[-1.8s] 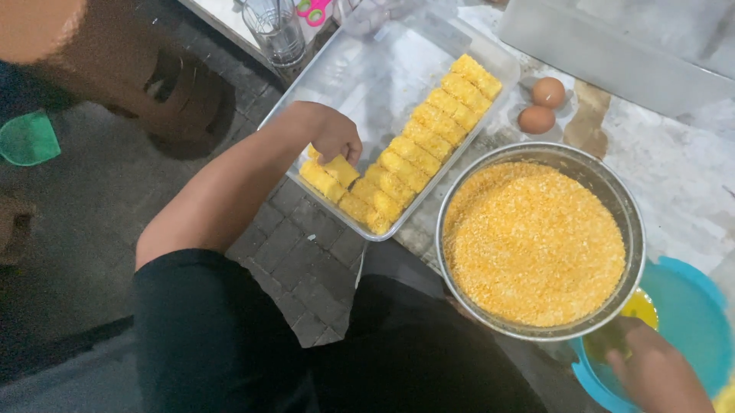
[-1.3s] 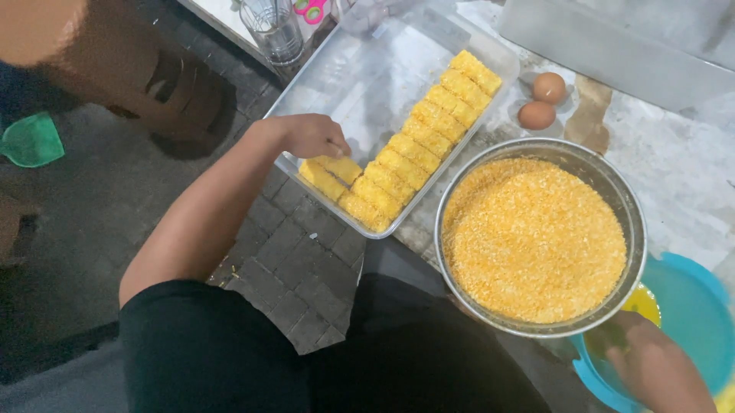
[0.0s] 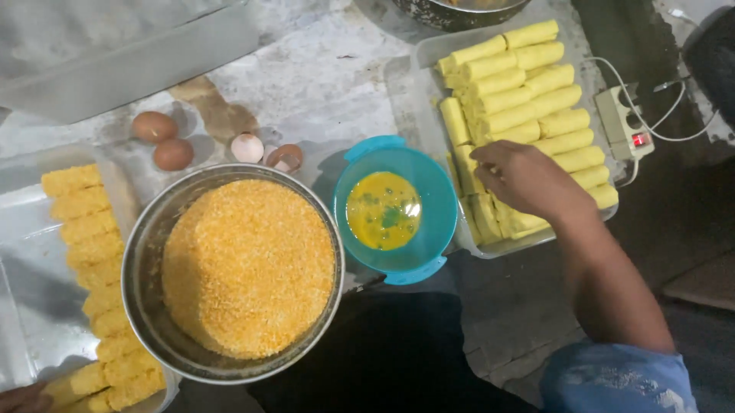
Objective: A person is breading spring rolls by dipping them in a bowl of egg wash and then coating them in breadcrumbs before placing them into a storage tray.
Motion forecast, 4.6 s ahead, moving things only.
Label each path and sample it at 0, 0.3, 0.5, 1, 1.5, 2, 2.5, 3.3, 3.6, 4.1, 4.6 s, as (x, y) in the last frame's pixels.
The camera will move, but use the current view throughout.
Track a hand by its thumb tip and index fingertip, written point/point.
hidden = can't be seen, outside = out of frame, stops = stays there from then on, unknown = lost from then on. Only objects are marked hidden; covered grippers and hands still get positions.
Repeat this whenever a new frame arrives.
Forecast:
yellow spring roll: hidden hidden hidden (462, 164) (465, 165) (375, 204) (372, 204) (374, 198) (381, 194) (384, 200) (391, 200)
right hand: (482, 172)/(474, 158) (462, 179)/(452, 159) (459, 172)/(450, 161) (455, 172)/(453, 160) (464, 177)/(455, 163) (385, 206)/(390, 186) (378, 208)/(370, 198) (382, 197)/(369, 187) (386, 192)/(373, 181) (380, 210)/(390, 200) (397, 195)/(371, 191)

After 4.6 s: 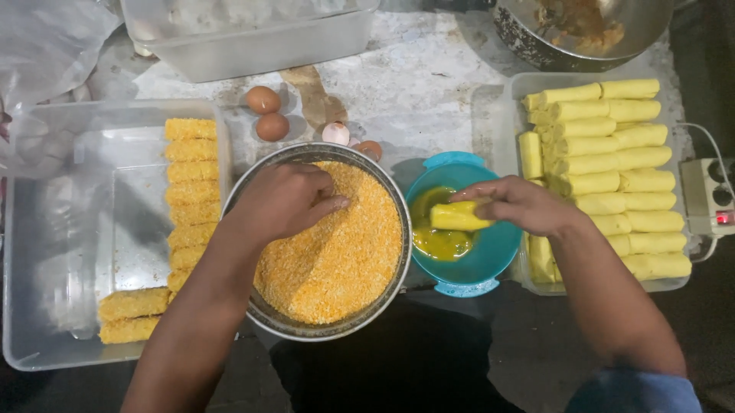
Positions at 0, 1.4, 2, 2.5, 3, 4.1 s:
yellow spring roll: (461, 216) (379, 227) (323, 252) (324, 262) (327, 242) (325, 227)
left hand: (342, 202)/(320, 203) (328, 184)/(315, 194) (349, 190)/(353, 180) (333, 260)/(359, 250) (341, 264)/(345, 217) (355, 247)/(342, 209)
right hand: (479, 210)/(452, 201) (378, 246)/(368, 240) (455, 248)/(448, 243) (458, 246)/(450, 240) (480, 227)/(477, 231) (538, 210)/(540, 174)

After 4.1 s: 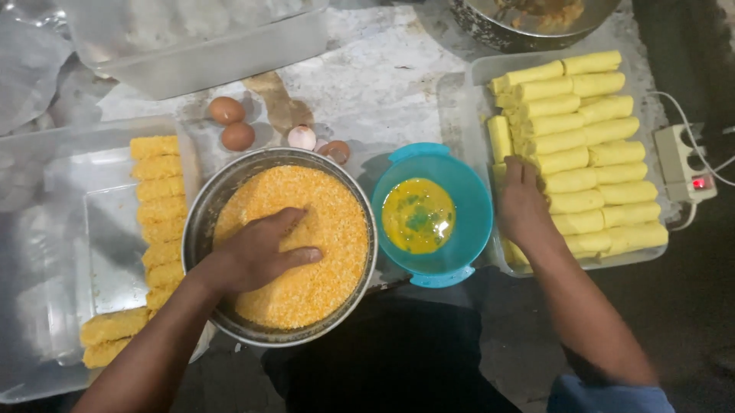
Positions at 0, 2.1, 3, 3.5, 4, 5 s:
yellow spring roll: (293, 235) (114, 304) (109, 306) stops
yellow spring roll: (505, 184) (469, 214) (405, 223) (414, 214) (401, 224) (416, 216)
left hand: (319, 253)/(308, 216) (108, 318)/(129, 290) (90, 285)/(98, 257) (305, 233)/(305, 218) (297, 233)/(299, 223) (296, 230)/(297, 222)
right hand: (509, 198)/(508, 161) (453, 222)/(447, 188) (420, 239)/(412, 209) (432, 239)/(416, 206) (422, 237)/(420, 226) (442, 231)/(431, 208)

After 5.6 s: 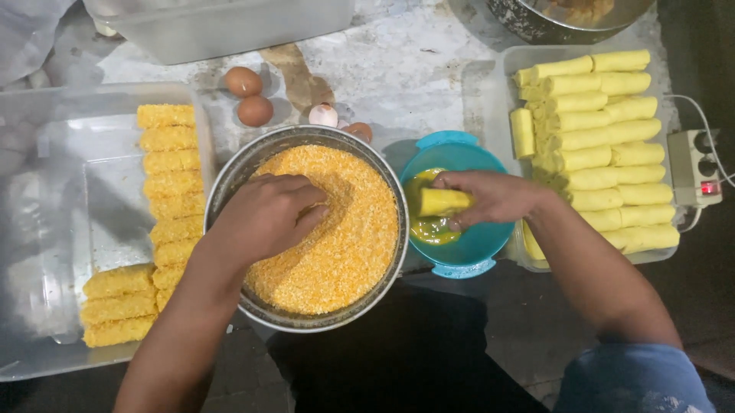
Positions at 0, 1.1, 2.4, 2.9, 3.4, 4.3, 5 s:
yellow spring roll: (446, 202) (454, 206) (452, 216) (440, 219) (429, 220) (446, 209) (459, 211)
left hand: (324, 213)/(325, 204) (323, 210)/(322, 201) (318, 210)/(318, 199) (319, 209)/(319, 198) (316, 209)/(318, 198) (317, 209)/(319, 200) (313, 194)/(308, 188)
right hand: (449, 224)/(434, 201) (463, 198)/(464, 186) (459, 231)/(446, 223) (441, 220)/(455, 221) (440, 217)/(444, 212) (425, 212)/(415, 193) (444, 201)/(436, 197)

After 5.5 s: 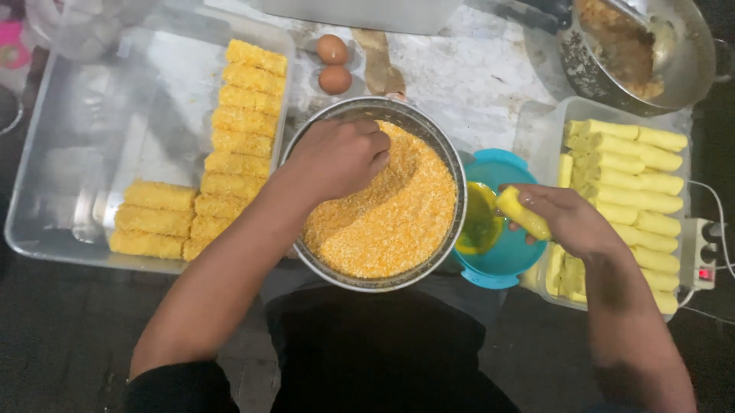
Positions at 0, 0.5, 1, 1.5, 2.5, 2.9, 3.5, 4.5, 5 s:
yellow spring roll: (524, 213) (521, 210) (500, 215) (503, 218) (501, 217) (506, 214) (490, 192) (380, 193) (364, 204)
left hand: (384, 152)/(373, 156) (377, 136)/(369, 136) (376, 141)/(370, 142) (378, 141)/(366, 144) (377, 142)/(365, 145) (378, 144)/(369, 142) (349, 149)/(366, 142) (432, 145)/(425, 155) (380, 247)/(377, 154)
right hand: (518, 195)/(500, 192) (513, 206)/(502, 190) (494, 218)/(481, 200) (498, 213)/(484, 201) (495, 212)/(481, 195) (502, 210)/(486, 191) (488, 198)/(463, 160) (485, 218)/(481, 207) (487, 223)/(482, 204)

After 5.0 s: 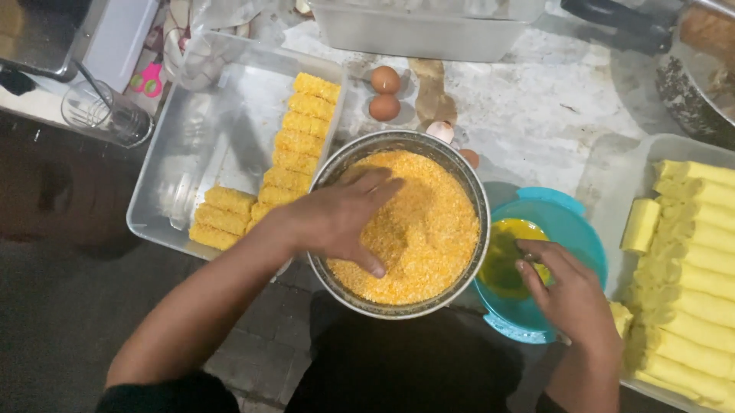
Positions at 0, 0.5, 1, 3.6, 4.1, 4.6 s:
yellow spring roll: (385, 229) (398, 217) (406, 214) (234, 187) hidden hidden
yellow spring roll: (640, 225) (640, 225) (640, 225) hidden (523, 237) (525, 238)
left hand: (386, 274)/(401, 185) (410, 251)/(392, 179) (399, 249)/(426, 199) (241, 182)/(252, 176) unknown
right hand: (520, 268)/(518, 246) (519, 268)/(516, 245) (586, 257)/(583, 251) unknown

